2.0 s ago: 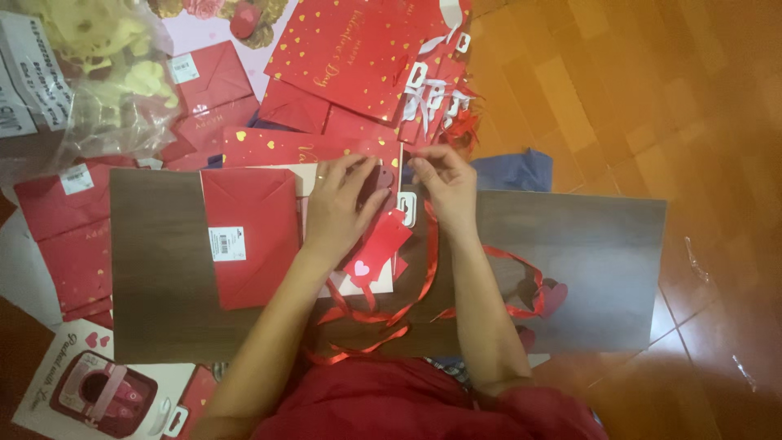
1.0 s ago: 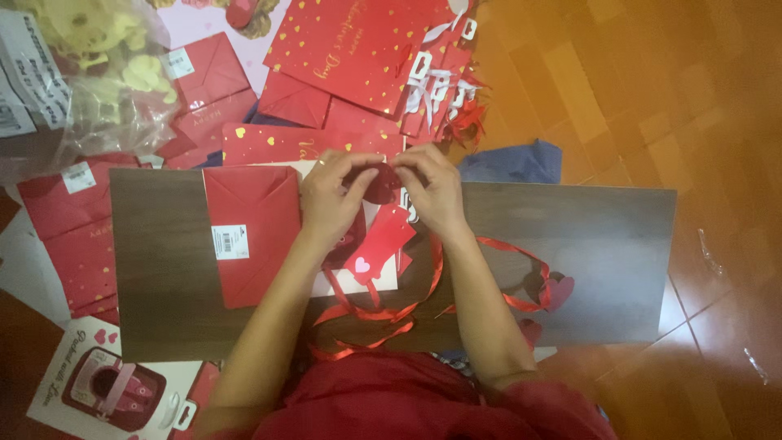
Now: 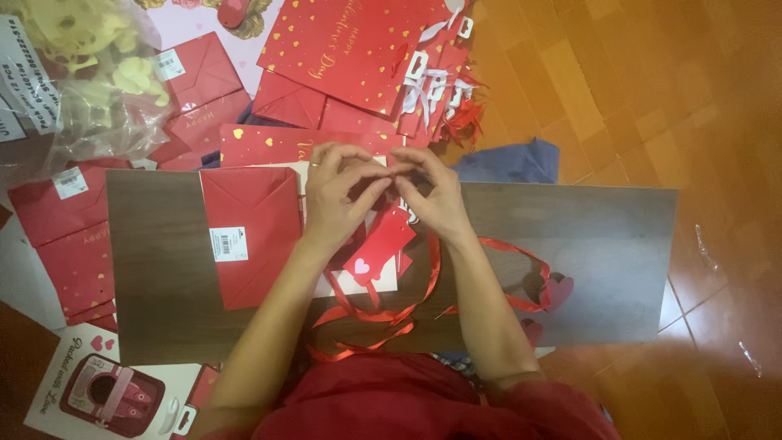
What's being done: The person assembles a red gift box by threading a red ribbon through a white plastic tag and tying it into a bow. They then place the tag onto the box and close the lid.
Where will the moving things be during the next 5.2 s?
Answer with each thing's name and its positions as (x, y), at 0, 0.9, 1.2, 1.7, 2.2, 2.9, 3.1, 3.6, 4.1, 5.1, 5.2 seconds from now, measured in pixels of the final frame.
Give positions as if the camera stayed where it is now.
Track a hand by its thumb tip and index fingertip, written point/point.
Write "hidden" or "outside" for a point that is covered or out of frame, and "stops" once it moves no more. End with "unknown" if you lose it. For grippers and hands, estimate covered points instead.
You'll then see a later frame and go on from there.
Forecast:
dark red heart tag: (389, 189) (403, 193) (404, 198) (476, 265) (485, 266) stops
red rectangular tag with heart: (379, 246) (379, 246) (379, 246) (373, 251) (371, 244) (369, 246) (365, 252) (371, 212) (385, 196) stops
red satin ribbon: (434, 264) (432, 273) (419, 265) (456, 259) (500, 241) stops
red satin ribbon: (363, 315) (363, 315) (363, 315) (363, 315) (357, 334) (420, 289) (447, 248) (427, 274) (419, 226) (401, 184) (401, 181)
left hand: (385, 182)/(384, 171) (382, 195)/(380, 186) (345, 174)/(338, 163) (400, 239)/(398, 215) (382, 188)/(381, 179) (377, 182)/(378, 172) (366, 182)/(379, 172) (361, 175)/(366, 155) (401, 210)/(383, 162) (403, 212)/(385, 171) (403, 212)/(387, 176)
right hand: (398, 179)/(396, 152) (392, 194)/(381, 177) (408, 188)/(398, 177) (467, 245)/(463, 237) (384, 340)/(389, 331) (390, 230)/(389, 221) (366, 240)/(364, 228) (399, 176)/(401, 169) (417, 172)/(417, 159) (406, 188)/(404, 178) (407, 188)/(406, 174)

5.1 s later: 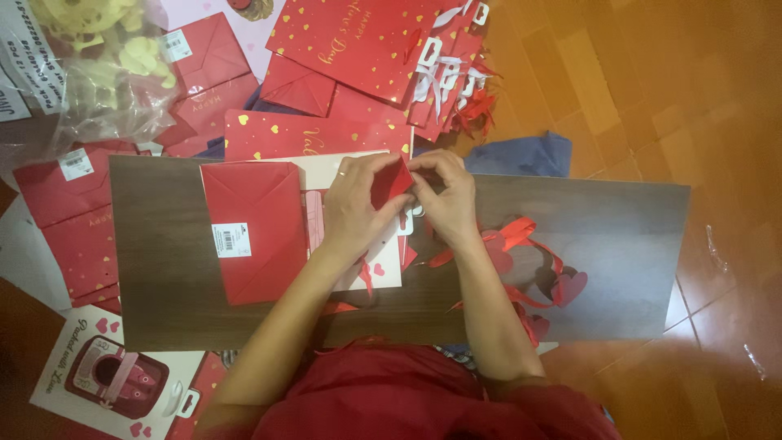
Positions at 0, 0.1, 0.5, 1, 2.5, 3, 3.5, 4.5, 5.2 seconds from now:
red rectangular tag with heart: (391, 182) (392, 181) (394, 186) (397, 185) (506, 230) stops
red satin ribbon: (409, 171) (409, 168) (404, 168) (425, 159) (474, 177) stops
red satin ribbon: (342, 307) (342, 307) (342, 307) (342, 307) (342, 307) (349, 261) (391, 254) stops
left hand: (411, 200)/(393, 157) (410, 200)/(396, 162) (411, 198)/(396, 171) (408, 202)/(393, 158) (346, 165)/(349, 145) (370, 170)/(367, 149) (407, 196)/(393, 148) (408, 200)/(378, 147) (403, 201)/(382, 152)
right hand: (414, 176)/(412, 166) (415, 176)/(415, 161) (409, 176)/(410, 165) (433, 166)/(438, 147) (404, 265)/(394, 260) (418, 245)/(406, 229) (432, 156)/(430, 143) (414, 171)/(410, 165) (402, 176)/(403, 159)

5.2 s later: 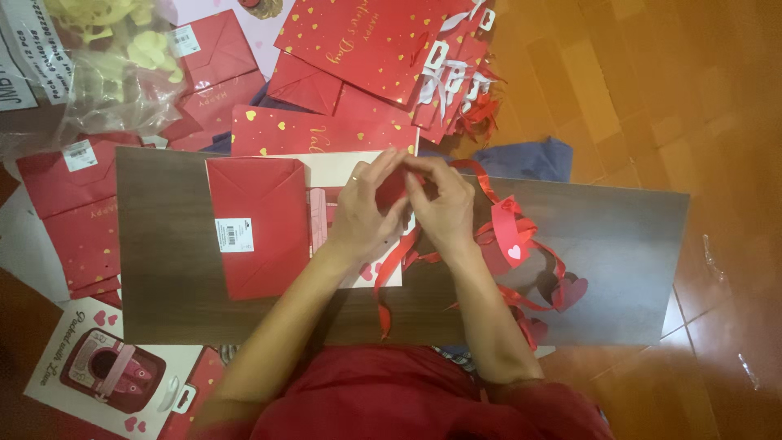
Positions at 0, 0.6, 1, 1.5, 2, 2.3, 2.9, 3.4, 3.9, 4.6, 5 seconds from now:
red rectangular tag with heart: (391, 189) (404, 199) (497, 225) stops
heart tag, dark red with white back: (569, 291) (569, 291) (569, 291) (569, 291) (479, 296) (425, 298) (379, 282) (384, 189) (387, 195) (397, 201) (396, 194)
red satin ribbon: (397, 254) (459, 172) (486, 177) stops
red satin ribbon: (557, 262) (557, 262) (557, 262) (557, 262) (473, 366) (444, 274) (464, 165) (476, 189) (429, 195) (437, 190) (440, 180)
left hand: (408, 201)/(389, 151) (427, 219)/(409, 171) (426, 226)/(414, 172) (462, 231)/(468, 223) (481, 286)/(501, 279) (453, 283)/(464, 255) (417, 254)/(417, 273) (391, 191)/(388, 151) (396, 194)/(389, 142) (394, 205)/(397, 169) (398, 208)/(394, 170)
right hand: (408, 176)/(410, 159) (422, 196)/(429, 177) (546, 228)/(553, 216) (523, 317)/(538, 294) (490, 365)/(485, 356) (465, 254)/(467, 243) (502, 127)/(504, 122) (501, 152)/(487, 147) (396, 178)/(394, 163) (409, 170)/(410, 167) (438, 157)/(435, 158)

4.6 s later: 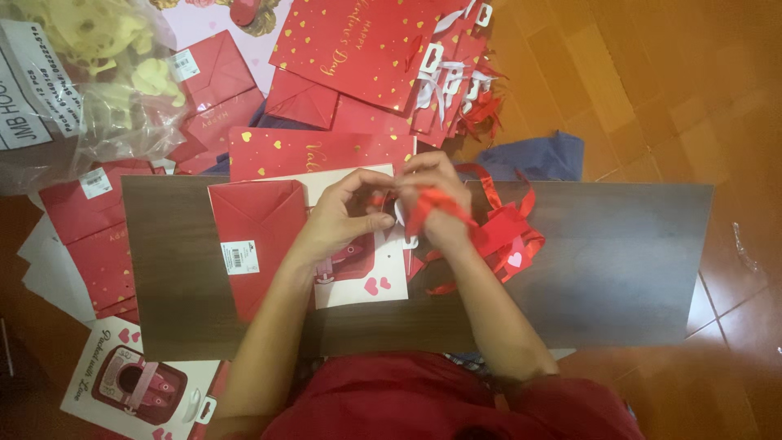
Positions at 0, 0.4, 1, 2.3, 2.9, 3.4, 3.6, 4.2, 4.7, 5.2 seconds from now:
heart tag, dark red with white back: (398, 213) (397, 206) (384, 204) (391, 192) (387, 189) (389, 192) (390, 191) (396, 190) (404, 184) (399, 200)
red satin ribbon: (434, 203) (437, 192) (428, 205) (428, 201) (422, 202) (420, 202) (416, 204) (442, 193) (438, 190) (441, 173)
left hand: (389, 222)/(391, 186) (395, 224)/(389, 187) (375, 194)/(372, 178) (379, 187)/(381, 178) (385, 197)/(369, 171) (387, 201)/(376, 173) (386, 201)/(376, 172) (383, 187)/(381, 171) (399, 180)/(394, 166) (398, 179)/(391, 172)
right hand: (402, 187)/(403, 184) (431, 171)/(429, 171) (397, 203)/(396, 194) (408, 189)/(393, 174) (412, 193)/(390, 176) (412, 196)/(395, 181) (404, 195)/(393, 185) (434, 176)/(436, 188) (441, 180)/(432, 181) (442, 180)/(431, 182)

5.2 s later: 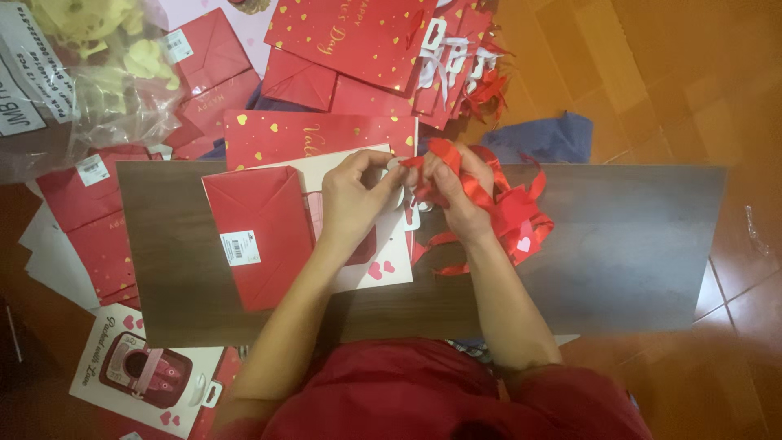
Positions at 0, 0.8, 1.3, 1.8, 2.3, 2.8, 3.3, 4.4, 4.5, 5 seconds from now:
red rectangular tag with heart: (512, 211) (512, 211) (512, 211) (512, 211) (512, 211) (540, 305) (364, 172) (343, 148) (338, 138) (294, 167)
heart tag, dark red with white back: (400, 189) (383, 199) (389, 195) (404, 198) (363, 209) (363, 209) (363, 209) hidden hidden hidden
red satin ribbon: hidden hidden hidden hidden hidden (534, 251) (397, 242) (360, 248) (356, 250) (365, 247)
red satin ribbon: (496, 170) (496, 170) (496, 170) (496, 170) (496, 170) (526, 232) (403, 208) (390, 196) (393, 177) (413, 171)
red satin ribbon: (442, 161) (440, 175) (452, 167) (551, 182) (625, 239) (614, 236) (510, 259) (456, 274) stops
left hand: (398, 168)/(391, 161) (390, 159)/(395, 174) (394, 160)/(403, 170) (406, 173)/(389, 191) (480, 216)/(477, 157) (516, 295)/(542, 268) (392, 209)/(397, 197) (353, 142)/(398, 148) (347, 137)/(388, 126) (325, 159)/(347, 146)
right hand: (443, 169)/(432, 170) (422, 176)/(416, 179) (441, 167)/(431, 170) (544, 199)/(519, 200) (612, 217)/(588, 218) (595, 207)/(578, 211) (476, 257)/(479, 239) (420, 155)/(413, 146) (403, 177)/(412, 153) (493, 163)/(489, 179)

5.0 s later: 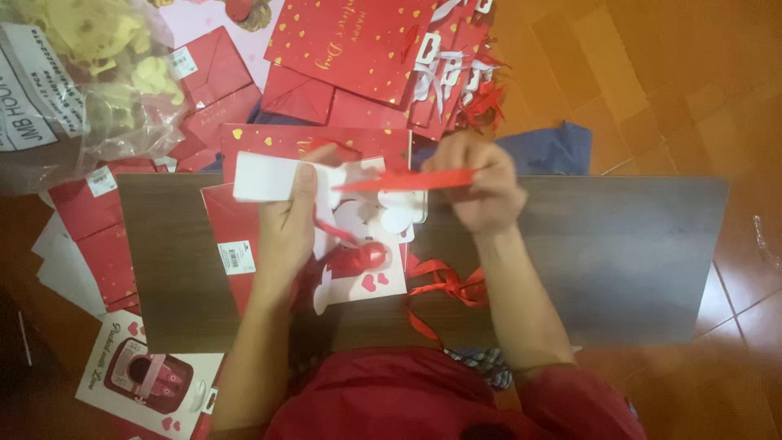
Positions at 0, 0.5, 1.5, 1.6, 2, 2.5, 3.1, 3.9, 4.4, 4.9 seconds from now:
red rectangular tag with heart: (281, 180) (336, 200) (389, 217) (397, 218) (407, 228) (394, 247) (401, 252) (412, 259) stops
red satin ribbon: (354, 258) (364, 253) (370, 257) (370, 258) (371, 258) hidden hidden (349, 259) stops
red satin ribbon: (403, 182) (393, 164) (397, 166) (399, 166) (405, 160) (394, 169) (411, 171) (437, 170) (405, 172) (396, 164)
left hand: (314, 172)/(336, 158) (369, 186)/(372, 159) (378, 190)/(376, 176) (379, 194)/(377, 182) (380, 192)/(378, 185) (388, 207)/(376, 203) (386, 205)/(386, 195) (335, 188)/(328, 175) (330, 201)/(326, 175) (357, 217)/(338, 190)
right hand: (478, 175)/(476, 190) (395, 194)/(399, 169) (393, 181)/(392, 170) (394, 181)/(391, 172) (394, 171)/(390, 161) (387, 186)/(385, 179) (396, 194)/(398, 175) (440, 195)/(427, 174) (392, 183)/(374, 195) (385, 181)/(364, 187)

